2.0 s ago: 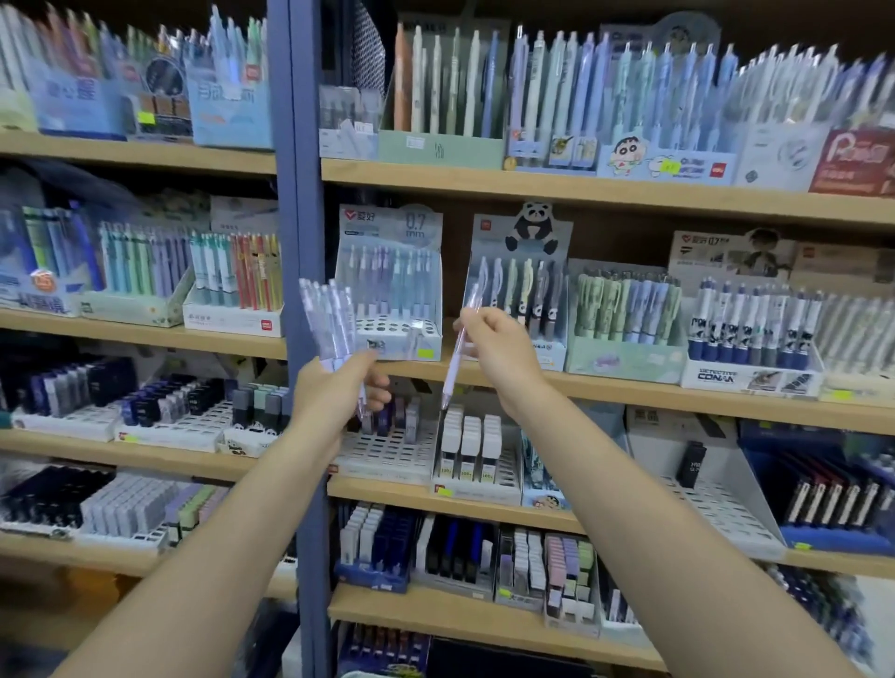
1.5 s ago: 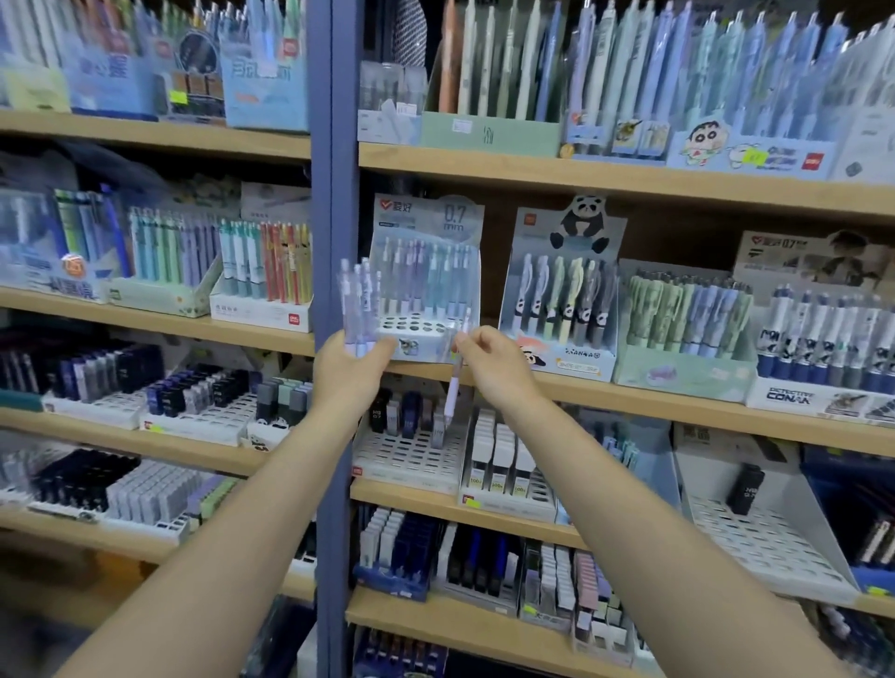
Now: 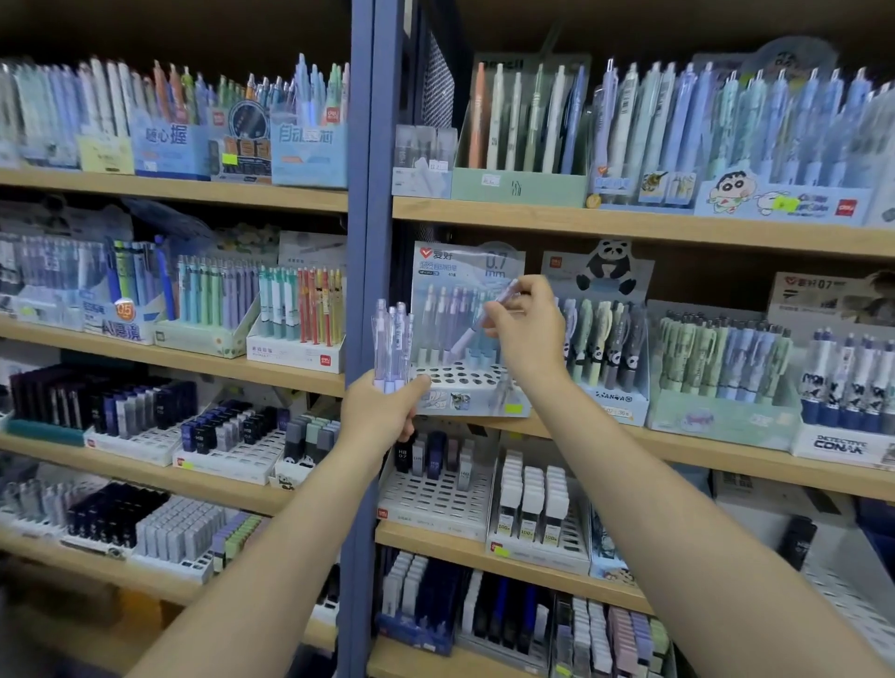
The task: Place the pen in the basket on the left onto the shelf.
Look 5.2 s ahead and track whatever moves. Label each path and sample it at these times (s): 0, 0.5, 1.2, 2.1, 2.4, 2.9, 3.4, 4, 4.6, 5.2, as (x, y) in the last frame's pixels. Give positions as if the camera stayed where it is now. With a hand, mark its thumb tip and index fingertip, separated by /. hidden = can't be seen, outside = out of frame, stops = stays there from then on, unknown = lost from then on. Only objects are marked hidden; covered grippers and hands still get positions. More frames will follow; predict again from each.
bunch of pastel pens: (393, 355) (398, 358) (414, 367) (432, 376) (448, 367) (447, 362) (448, 366) (457, 370) (412, 373) (395, 376)
light blue pen: hidden hidden hidden (510, 358) (537, 324) (518, 327) (505, 332) hidden hidden hidden
lilac pen: hidden hidden hidden hidden hidden hidden hidden (481, 375) (491, 316) (457, 322)
left hand: (426, 374)/(408, 391) (435, 382)/(417, 391) (457, 392)/(442, 407) (475, 398)/(470, 396) (471, 368)/(471, 402) (475, 365)/(468, 401) (479, 366)/(470, 396) (500, 383)/(482, 397) (432, 384)/(436, 398) (418, 388)/(418, 396)
right hand: (492, 303)/(505, 289) (474, 305)/(484, 280) (445, 327)/(448, 336) (526, 324)/(513, 331) (560, 300)/(558, 293) (537, 295)/(529, 297) (506, 302)/(513, 286) (481, 339)/(492, 368) (519, 291)/(507, 294) (468, 294)/(467, 277)

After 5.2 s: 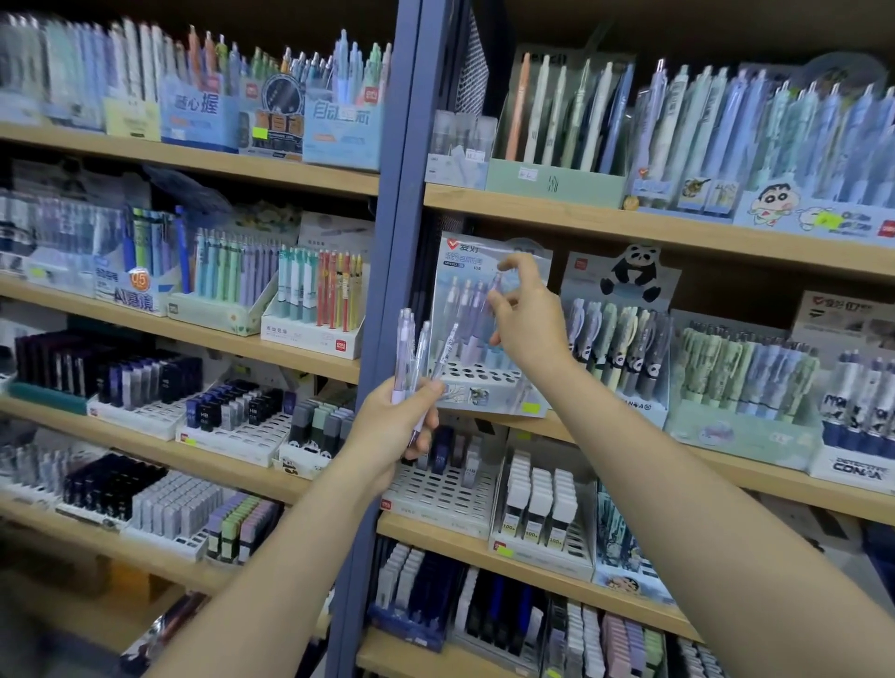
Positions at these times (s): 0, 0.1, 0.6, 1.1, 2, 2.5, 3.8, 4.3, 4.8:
bunch of pastel pens: (417, 366) (413, 368) (432, 364) (442, 371) (426, 370) (441, 370) (475, 373) (475, 358) (482, 367)
lilac pen: hidden hidden hidden (506, 354) (498, 329) hidden hidden hidden hidden
left hand: (440, 380)/(438, 388) (439, 380)/(436, 387) (463, 378)/(456, 379) (467, 377)/(466, 388) (452, 373)/(457, 383) (473, 380)/(472, 381) (497, 395)/(509, 396) (497, 388)/(508, 390) (513, 391)/(518, 389)
right hand: (496, 289)/(497, 272) (488, 292)/(488, 278) (468, 323)/(476, 346) (521, 322)/(515, 324) (514, 301)/(517, 282) (496, 309)/(487, 324) (575, 308)/(574, 297) (551, 301)/(557, 283) (519, 310)/(519, 321)

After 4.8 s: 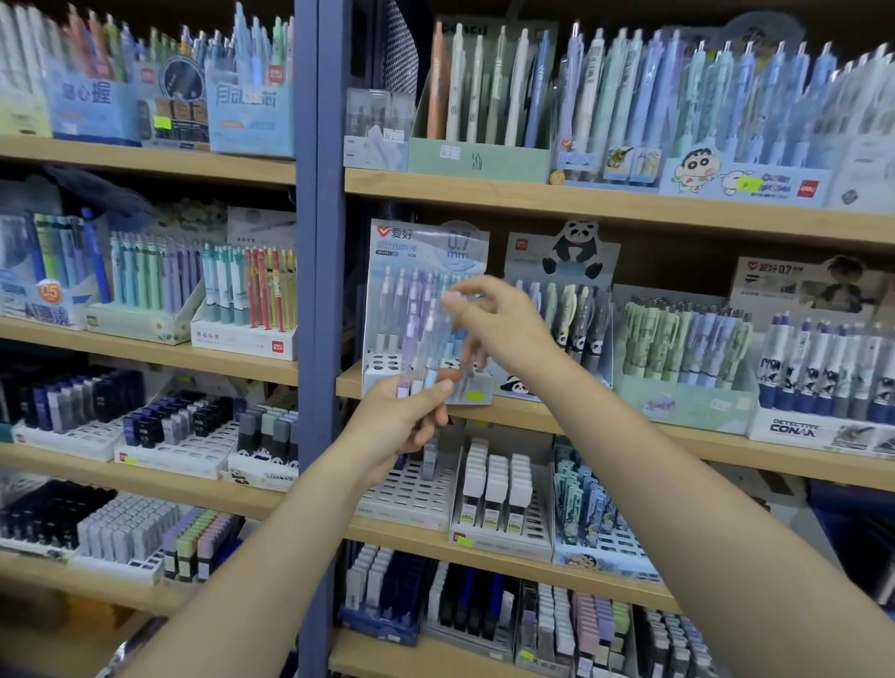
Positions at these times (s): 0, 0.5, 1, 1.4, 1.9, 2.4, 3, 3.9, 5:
bunch of pastel pens: (417, 358) (390, 365) (392, 366) (388, 367) (389, 361) (382, 365) hidden hidden hidden
pale aqua pen: (441, 347) (444, 341) (472, 312) (448, 324) (460, 322) hidden hidden hidden hidden
translucent white pen: hidden hidden hidden hidden hidden (423, 352) (389, 307) hidden hidden
lilac pen: hidden hidden hidden hidden hidden hidden (344, 369) (386, 366) (426, 309)
left hand: (448, 380)/(456, 377) (422, 378)/(424, 381) (407, 375)/(423, 383) (407, 371)/(417, 378) (413, 369)/(416, 365) (415, 364)/(434, 364) (332, 372)/(351, 384) (377, 363)/(390, 372) (387, 418)/(380, 361)
right hand: (447, 296)/(451, 307) (453, 302)/(452, 324) (496, 279)/(489, 273) (451, 290)/(452, 298) (466, 290)/(466, 310) (432, 322)/(434, 316) (401, 277)/(407, 259) (396, 330)/(400, 315) (440, 266)/(439, 262)

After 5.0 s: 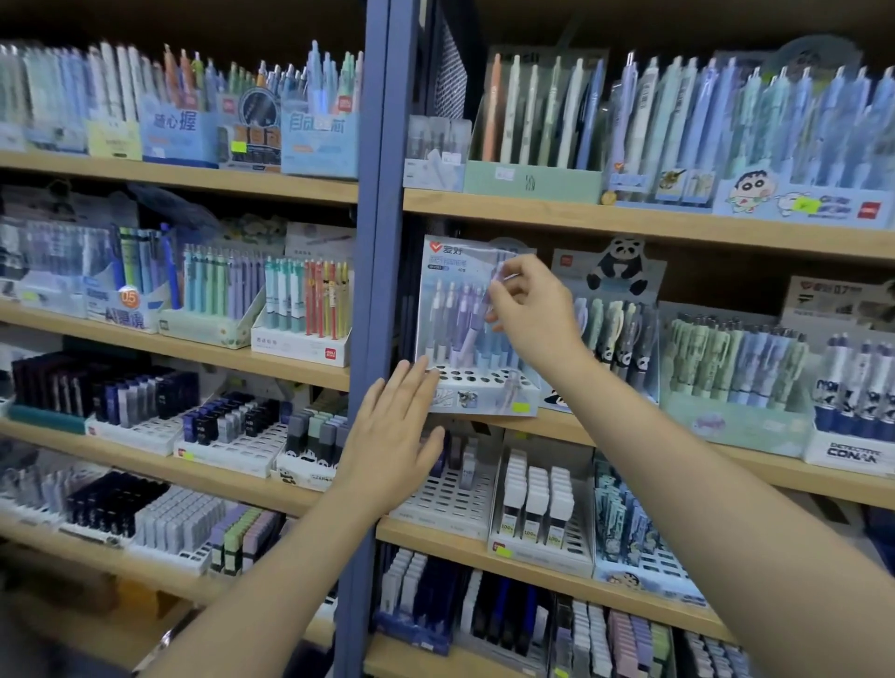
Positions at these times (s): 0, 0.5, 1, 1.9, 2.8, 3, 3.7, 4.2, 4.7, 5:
lilac pen: (478, 322) (462, 338) (472, 332) hidden hidden hidden hidden hidden hidden hidden
bunch of translucent pastel pens: hidden hidden hidden outside outside outside outside outside (572, 574) (645, 536)
left hand: (438, 425)/(431, 370) (444, 415)/(437, 368) (455, 426)/(444, 373) (421, 655)/(410, 626) outside outside outside outside (556, 542)/(539, 558) (595, 480)/(580, 505)
right hand: (495, 281)/(494, 277) (476, 302)/(471, 280) (520, 377)/(539, 340) (494, 654)/(493, 638) outside outside outside outside (549, 469)/(554, 501) (622, 448)/(624, 465)

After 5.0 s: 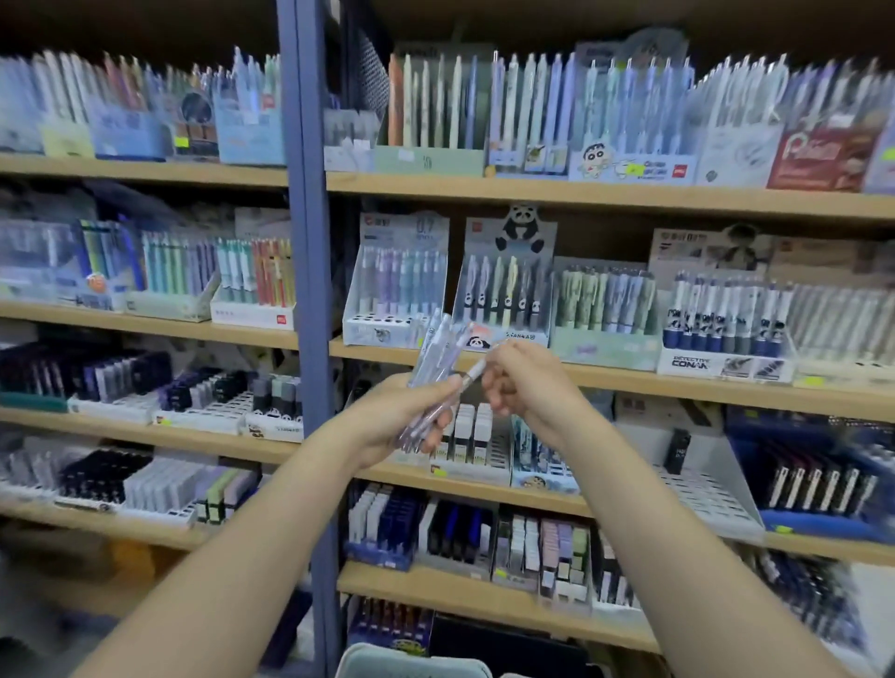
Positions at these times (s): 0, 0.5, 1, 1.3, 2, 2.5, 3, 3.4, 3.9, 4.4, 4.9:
bunch of translucent pastel pens: (432, 377) (383, 346) (339, 315) (324, 297) (317, 315) (333, 316) (298, 325) (302, 313) (303, 315) (305, 313) (317, 306)
translucent white pen: hidden hidden hidden hidden hidden (379, 329) (389, 285) (379, 283) (373, 286) hidden hidden
left hand: (462, 382)/(455, 402) (419, 343)/(436, 355) (377, 330)/(378, 340) (352, 308)/(346, 316) (352, 324)/(348, 332) (386, 339)/(380, 346) (348, 333)/(348, 346) (350, 321)/(358, 334) (352, 322)/(358, 336) (352, 322)/(359, 338) (363, 319)/(372, 333)
right hand: (485, 360)/(484, 370) (445, 368)/(442, 362) (402, 339)/(405, 345) (409, 329)/(423, 307) (427, 318)/(438, 304) (380, 301)/(382, 313) (405, 264)/(395, 274) (389, 252)/(384, 269) (372, 266)/(372, 276) (370, 271)/(381, 235) (363, 270)/(359, 286)

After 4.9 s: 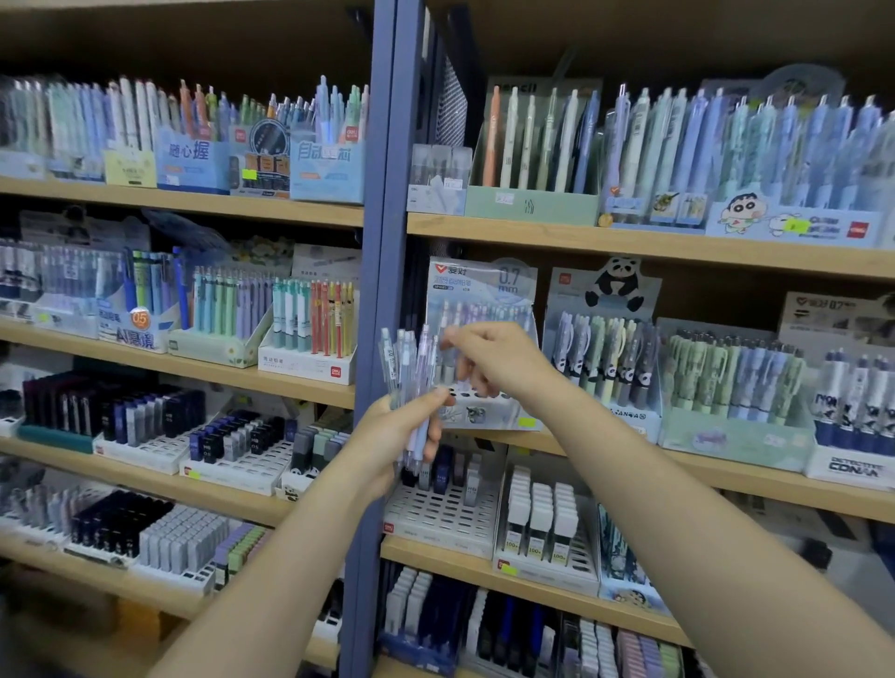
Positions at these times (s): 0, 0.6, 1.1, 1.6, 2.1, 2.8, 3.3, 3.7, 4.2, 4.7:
bunch of translucent pastel pens: (413, 386) (438, 405) (457, 411) (461, 412) (463, 406) (474, 408) (431, 410) (429, 412) (434, 409) (459, 404)
light blue pen: (435, 366) (495, 379) (545, 340) (537, 352) (515, 352) hidden hidden hidden hidden hidden
lilac pen: hidden hidden hidden hidden hidden (500, 398) (522, 342) (494, 347) (479, 351) hidden
left hand: (446, 387)/(452, 403) (484, 414)/(477, 423) (482, 412)/(484, 435) (490, 410)/(502, 414) (492, 405)/(503, 407) (511, 405)/(514, 411) (463, 418)/(460, 433) (450, 424)/(466, 420) (459, 410)/(475, 399) (491, 410)/(507, 406)
right hand: (448, 328)/(441, 346) (514, 342)/(504, 349) (576, 320)/(564, 315) (558, 330)/(544, 333) (525, 322)/(524, 302) (509, 359)/(501, 364) (546, 311)/(543, 309) (509, 317)/(507, 309) (493, 324)/(489, 297) (486, 363)/(511, 383)

